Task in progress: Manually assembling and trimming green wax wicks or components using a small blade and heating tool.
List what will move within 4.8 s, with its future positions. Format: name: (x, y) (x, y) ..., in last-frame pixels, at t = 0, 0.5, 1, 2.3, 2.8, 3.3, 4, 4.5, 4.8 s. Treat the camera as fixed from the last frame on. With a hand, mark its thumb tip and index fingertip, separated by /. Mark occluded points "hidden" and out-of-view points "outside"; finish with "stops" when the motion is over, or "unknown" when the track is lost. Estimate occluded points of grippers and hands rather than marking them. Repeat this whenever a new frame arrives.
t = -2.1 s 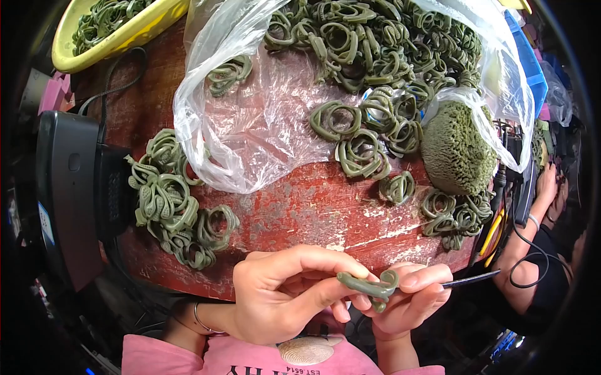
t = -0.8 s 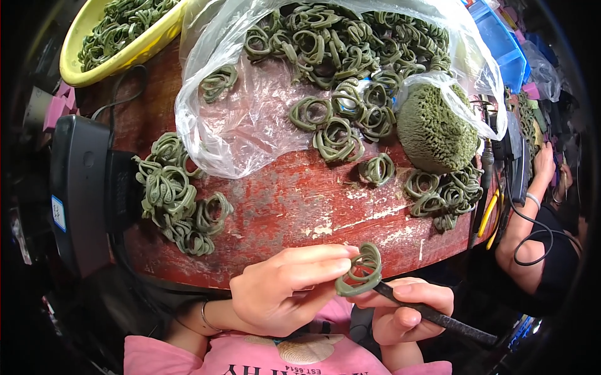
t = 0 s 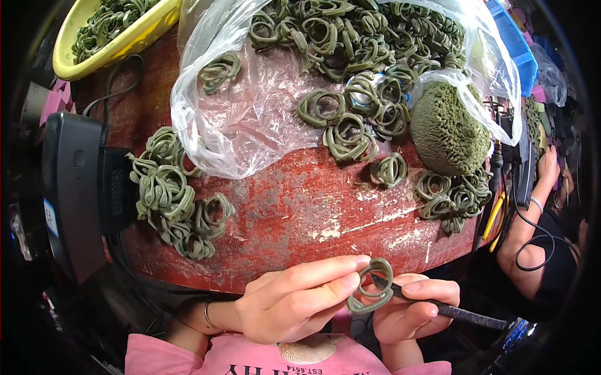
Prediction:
flat dark metal blade: (439, 308) (435, 304) (435, 305) (445, 316) (449, 312) (456, 295) (462, 292) (424, 280) (422, 295)
left hand: (330, 288)/(357, 273) (351, 289)/(354, 268) (347, 301)/(355, 269) (341, 281)/(362, 280) (351, 299)/(359, 282) (350, 299)/(360, 280) (351, 294)/(358, 277) (346, 289)/(359, 270) (372, 320)/(364, 249)
right hand: (428, 319)/(415, 285) (428, 309)/(410, 281) (418, 314)/(407, 286) (432, 327)/(418, 292) (418, 309)/(413, 279) (436, 289)/(405, 280) (452, 293)/(421, 276) (374, 282)/(389, 259) (372, 281)/(404, 263)

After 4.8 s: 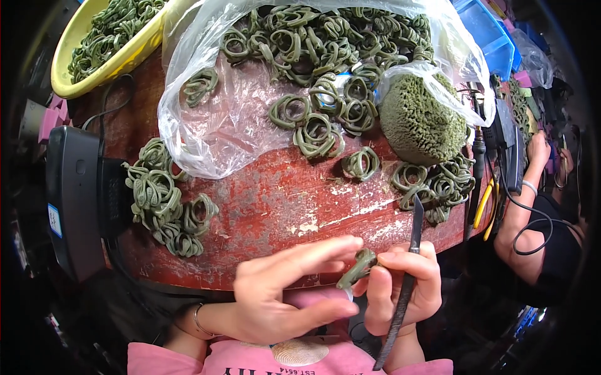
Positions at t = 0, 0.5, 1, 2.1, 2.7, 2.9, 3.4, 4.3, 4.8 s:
flat dark metal blade: (407, 283) (438, 286) (426, 277) (424, 270) (422, 287) (435, 279) (434, 262) (448, 268) (428, 273)
green wax ring mould: (358, 268) (336, 264) (340, 260) (339, 260) (342, 262) stops
left hand: (351, 304)/(342, 239) (330, 259)/(338, 247) (336, 257)/(339, 244) (336, 254)/(342, 246) (331, 248)/(343, 244) (333, 247)/(345, 245) (330, 246)/(340, 247) (346, 261)/(345, 252) (347, 259)/(344, 247)
right hand: (357, 272)/(384, 252) (408, 288)/(400, 258) (401, 287)/(393, 268) (402, 275)/(390, 266) (384, 301)/(382, 278) (415, 283)/(401, 270) (414, 268)/(396, 262) (443, 279)/(404, 268) (400, 273)/(377, 269)

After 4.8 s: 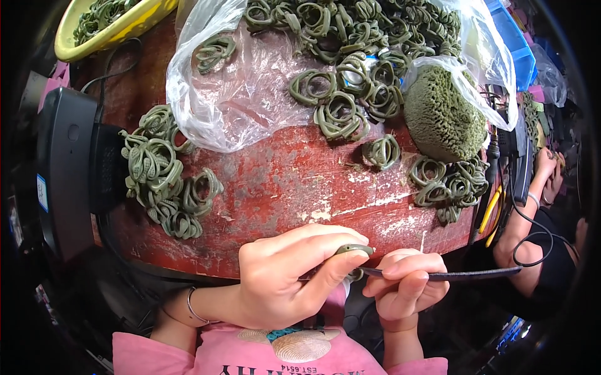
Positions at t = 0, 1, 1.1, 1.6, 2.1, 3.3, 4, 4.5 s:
flat dark metal blade: (441, 276) (439, 277) (439, 278) (402, 281) (410, 298) (457, 311) (384, 211) (397, 296)
green wax ring mould: (355, 259) (349, 251) (350, 252) (369, 264) (367, 280) hidden hidden hidden
green wax ring mould: (380, 153) (380, 153) (380, 153) (380, 153) (380, 153) (380, 153) (382, 144) (373, 246)
left hand: (362, 255)/(357, 241) (351, 249)/(349, 238) (350, 248)/(351, 234) (354, 269)/(372, 227) (346, 299)/(352, 239) (372, 285)/(373, 208) (346, 276)/(340, 233) (345, 267)/(358, 234)
right hand: (413, 273)/(387, 267) (413, 285)/(376, 273) (414, 285)/(377, 276) (361, 261)/(385, 243) (369, 281)/(386, 261) (458, 257)/(473, 231) (377, 167)/(394, 148) (361, 266)/(383, 249)

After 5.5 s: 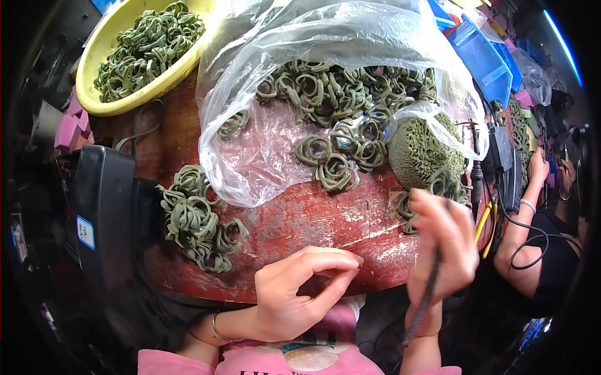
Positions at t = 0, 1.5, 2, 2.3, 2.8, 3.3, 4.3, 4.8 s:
flat dark metal blade: (428, 286) (438, 276) (410, 255) (419, 289) (421, 326) (439, 301) (441, 303) (417, 303)
green wax ring mould: hidden (343, 163) (344, 203) (361, 257) (341, 286) (351, 286) (358, 281) (387, 278)
left hand: (345, 270)/(348, 260) (337, 265)/(351, 252) (313, 254)/(316, 226) (330, 275)/(333, 240) (342, 280)/(343, 255) (341, 281)/(351, 259) (354, 278)/(360, 262) (358, 291)/(364, 257)
right hand: (419, 221)/(424, 197) (436, 206)/(440, 187) (367, 210)/(370, 200) (375, 269)/(382, 252) (382, 300)/(392, 259) (395, 306)/(386, 288) (413, 310)/(400, 281) (367, 299)/(393, 274)

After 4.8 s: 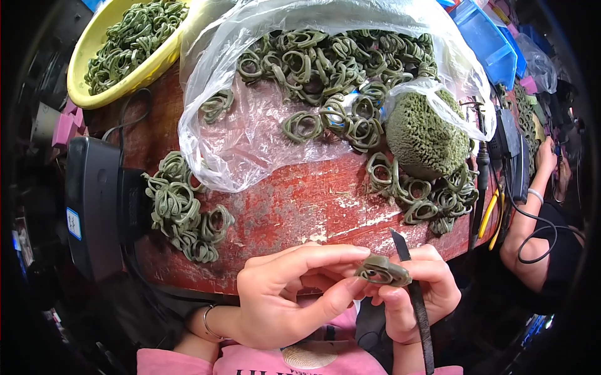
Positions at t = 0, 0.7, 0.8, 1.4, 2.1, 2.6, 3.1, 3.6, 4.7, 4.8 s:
flat dark metal blade: (417, 300) (408, 312) (421, 311) (439, 297) (446, 292) (449, 280) (445, 287) (440, 301) (449, 286) (449, 284)
green wax ring mould: (383, 272) (366, 290) (361, 291) (364, 289) (366, 289) (361, 285) (364, 287) (365, 274) stops
left hand: (352, 285)/(358, 248) (350, 284)/(358, 252) (347, 284)/(358, 252) (363, 290)/(366, 258) (365, 289)/(367, 260) (361, 282)/(364, 270) (362, 287)/(371, 271) (355, 278)/(361, 243) (337, 289)/(336, 271) (336, 290)/(334, 270)
right hand: (362, 294)/(391, 267) (350, 321)/(380, 285) (380, 324)/(412, 267) (425, 307)/(404, 280) (436, 298)/(409, 276) (426, 294)/(402, 280) (428, 307)/(402, 281) (421, 293)/(410, 276) (431, 294)/(411, 273) (428, 294)/(408, 275)

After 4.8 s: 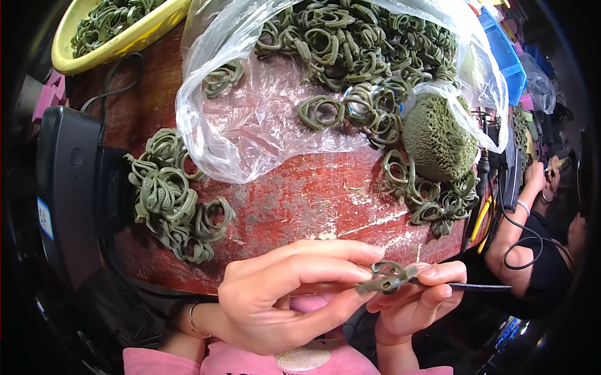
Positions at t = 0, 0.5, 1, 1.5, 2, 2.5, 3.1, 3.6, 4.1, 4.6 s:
flat dark metal blade: (458, 286) (454, 292) (450, 306) (453, 285) (442, 318) (442, 325) (453, 306) (466, 329) (453, 314) (457, 310)
green wax ring mould: (387, 277) (386, 279) (390, 282) (395, 280) (393, 271) (386, 270) (385, 263) (397, 311) (390, 285) (388, 279)
left hand: (356, 295)/(357, 275) (364, 296)/(356, 269) (370, 294)/(363, 269) (380, 294)/(373, 269) (368, 283)/(364, 262) (358, 281)/(362, 259) (358, 272)/(363, 253) (364, 324)/(374, 295) (366, 302)/(365, 275) (362, 295)/(360, 278)
right hand: (440, 295)/(416, 275) (431, 298)/(406, 278) (423, 309)/(414, 280) (429, 295)/(404, 277) (450, 327)/(422, 311) (431, 318)/(419, 299) (462, 316)/(431, 297) outside/(429, 318) (468, 322)/(441, 306) (461, 327)/(440, 291)

